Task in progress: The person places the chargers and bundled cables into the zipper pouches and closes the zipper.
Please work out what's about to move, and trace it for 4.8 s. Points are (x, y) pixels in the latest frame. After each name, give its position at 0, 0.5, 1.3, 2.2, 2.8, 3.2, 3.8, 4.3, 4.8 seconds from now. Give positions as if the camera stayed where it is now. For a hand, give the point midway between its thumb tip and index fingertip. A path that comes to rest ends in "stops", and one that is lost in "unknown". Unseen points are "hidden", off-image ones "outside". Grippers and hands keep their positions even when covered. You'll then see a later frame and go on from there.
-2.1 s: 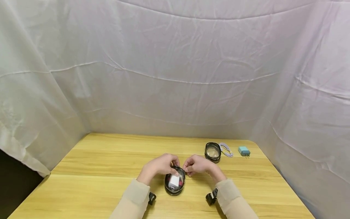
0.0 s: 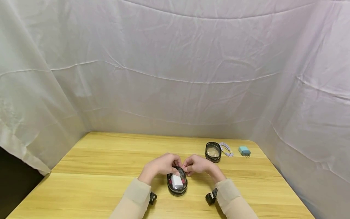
black zipper pouch with white charger inside: (177, 181) (176, 180) (177, 180) (176, 180) (167, 172) (155, 161) (146, 150) (145, 149) (150, 148)
left hand: (180, 172) (179, 169) (179, 164) (177, 180) (168, 171) (155, 159) (146, 149) (147, 147) (159, 141)
right hand: (185, 171) (186, 171) (185, 168) (182, 176) (170, 171) (157, 162) (150, 151) (150, 149) (171, 141)

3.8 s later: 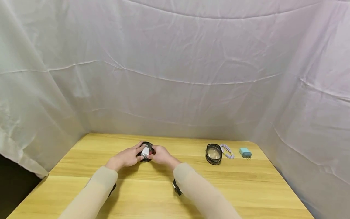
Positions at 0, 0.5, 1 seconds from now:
left hand: (146, 151) (146, 149) (159, 143)
right hand: (149, 153) (150, 151) (171, 143)

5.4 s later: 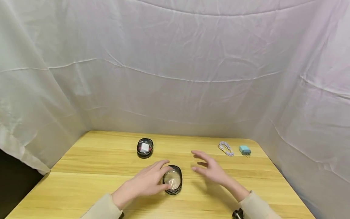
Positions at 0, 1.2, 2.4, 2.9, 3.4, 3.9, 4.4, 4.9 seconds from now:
coiled white cable: (226, 148) (226, 147) (225, 151) (222, 155) (218, 157) (210, 159) (200, 164) (190, 170)
left hand: (173, 176) (182, 180) (181, 180) (181, 179) (181, 180) (181, 180) (180, 178) (181, 176)
right hand: (193, 160) (226, 147) (225, 153) (222, 156) (217, 158) (210, 159) (201, 164) (191, 170)

